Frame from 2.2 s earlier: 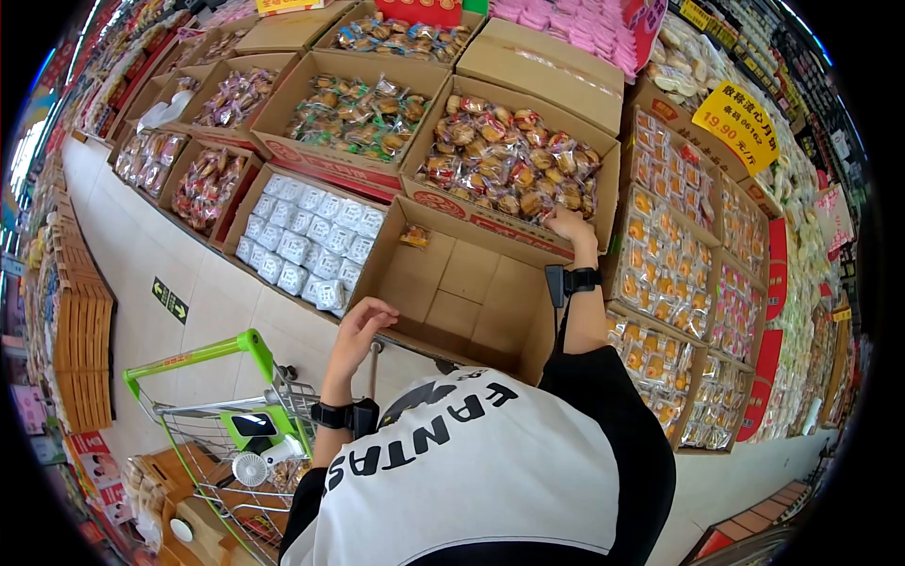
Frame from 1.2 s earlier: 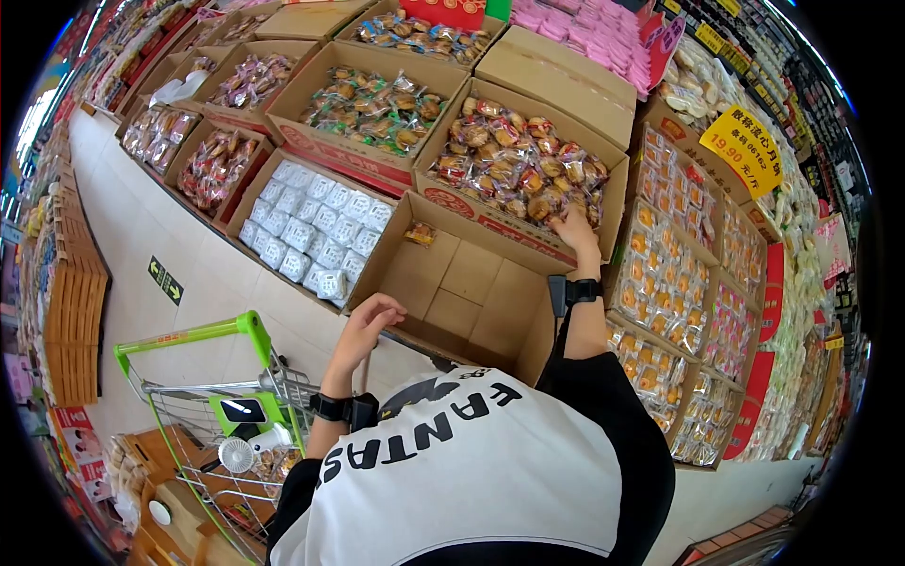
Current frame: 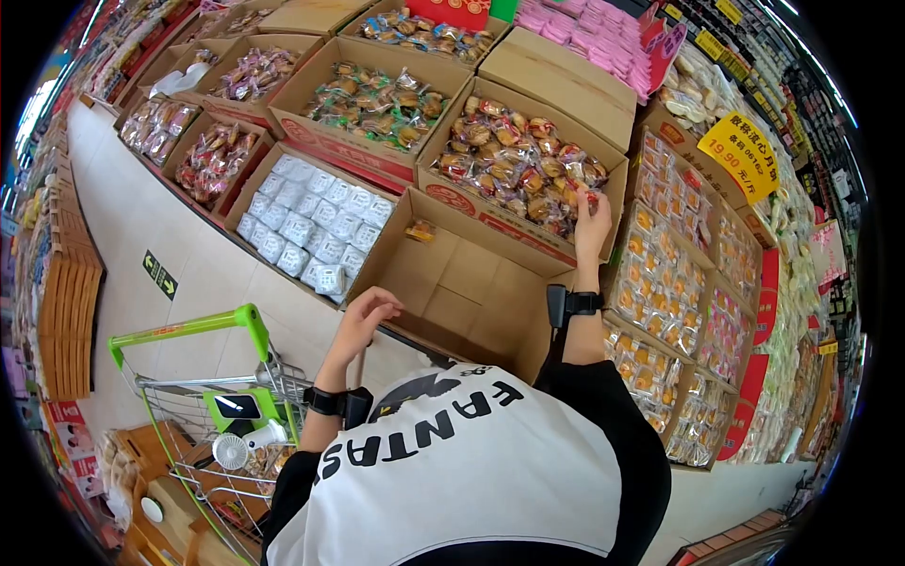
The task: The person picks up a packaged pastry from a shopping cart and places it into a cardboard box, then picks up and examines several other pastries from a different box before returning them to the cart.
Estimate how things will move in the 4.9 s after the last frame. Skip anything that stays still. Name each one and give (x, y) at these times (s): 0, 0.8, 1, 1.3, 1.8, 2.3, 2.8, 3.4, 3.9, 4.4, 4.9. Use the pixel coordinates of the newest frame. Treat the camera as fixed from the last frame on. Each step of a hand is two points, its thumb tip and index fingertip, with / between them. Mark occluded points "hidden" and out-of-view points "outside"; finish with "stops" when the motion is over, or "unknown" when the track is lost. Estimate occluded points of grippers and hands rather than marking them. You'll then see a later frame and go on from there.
wrapped golden pastry with red label: (585, 202) (451, 266) (446, 263) (439, 267) (437, 262) (435, 262) (433, 263) (412, 257) (399, 261) (382, 260) (376, 259)
wrapped golden pastry with red label: hidden hidden hidden hidden hidden hidden (551, 193) (507, 211) (479, 233) (457, 241) (452, 237)
left hand: (389, 302)/(396, 301) (437, 276)/(435, 238) (433, 275)/(432, 247) (427, 275)/(424, 257) (430, 274)/(423, 255) (427, 273)/(422, 254) (425, 273)/(422, 256) (404, 266)/(398, 251) (390, 268)/(386, 255) (374, 268)/(370, 254) (369, 267)/(363, 251)
right hand: (576, 192)/(582, 193) (447, 248)/(443, 233) (455, 234)/(447, 221) (516, 197)/(514, 190) (543, 206)/(550, 199) (555, 205)/(552, 200) (549, 196)/(551, 197) (534, 187)/(538, 191) (502, 206)/(495, 205) (487, 210)/(467, 205) (459, 240)/(462, 202)

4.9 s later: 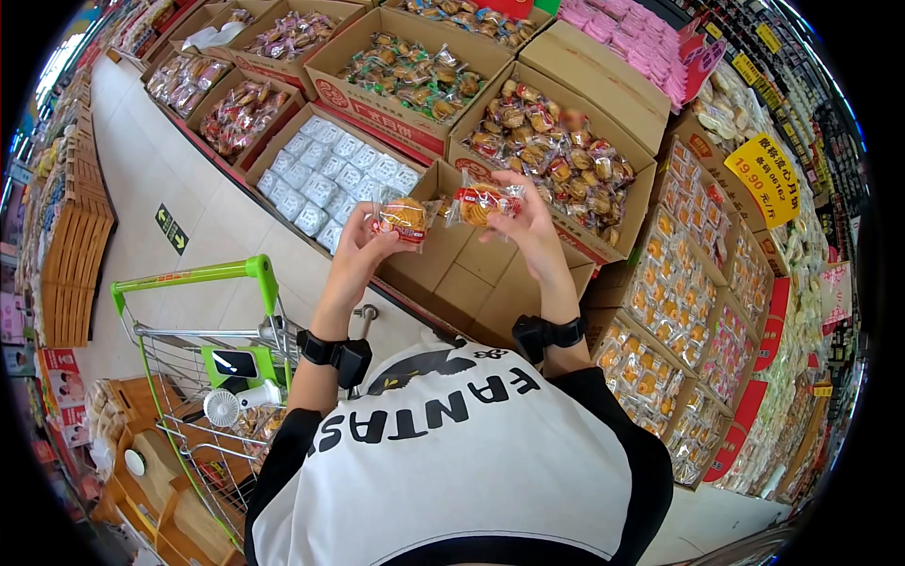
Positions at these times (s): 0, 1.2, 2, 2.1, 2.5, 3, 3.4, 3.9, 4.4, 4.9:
wrapped golden pastry with red label: (403, 218) (412, 230) (365, 284) (355, 301) (290, 390) (264, 470) (285, 499) (274, 519) hidden hidden
wrapped golden pastry with red label: (482, 205) (438, 249) (380, 312) (366, 332) (307, 393) (273, 471) (288, 497) (268, 522) hidden hidden
left hand: (395, 224)/(389, 209) (405, 249)/(396, 218) (347, 307)/(349, 272) (333, 324)/(337, 290) (280, 412)/(271, 373) (277, 482)/(255, 469) (285, 508)/(284, 500) (272, 528)/(275, 516) (283, 515)/(281, 506) (276, 480)/(279, 472)
right hand: (490, 208)/(496, 172) (444, 266)/(444, 227) (389, 324)/(387, 293) (377, 342)/(372, 313) (321, 407)/(305, 375) (281, 479)/(263, 456) (290, 500)/(280, 486) (274, 520)/(264, 511) (293, 492)/(291, 488) (302, 470)/(300, 464)

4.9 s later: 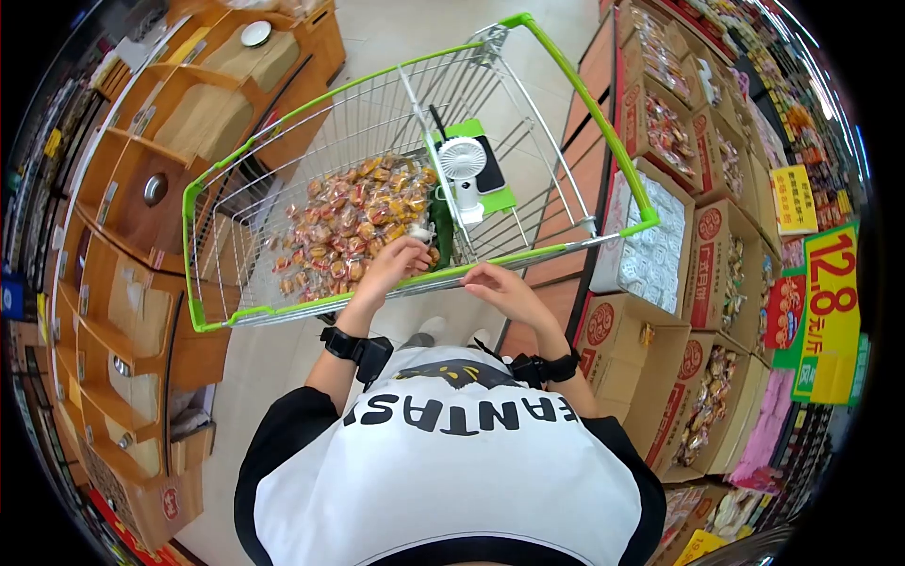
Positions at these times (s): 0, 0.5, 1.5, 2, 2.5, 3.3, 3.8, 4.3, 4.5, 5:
wrapped golden pastry with red label: hidden hidden hidden hidden hidden hidden (658, 456) (702, 447) (706, 428) (699, 374)
left hand: (414, 245)/(425, 246) (516, 262)/(522, 268) (633, 336)/(632, 344) (653, 338)/(652, 345) (672, 332)/(671, 340) (674, 340)/(671, 346) (673, 339)/(671, 345) (677, 337)/(675, 344) (680, 340)/(677, 346) (701, 350)/(695, 362)
right hand: (469, 286)/(467, 281) (535, 305)/(534, 298) (622, 415)/(620, 409) (664, 461)/(660, 458) (689, 460)/(685, 459) (669, 452)/(665, 458) (659, 456)/(658, 457) (703, 449)/(709, 457) (706, 433)/(711, 439) (700, 387)/(710, 381)

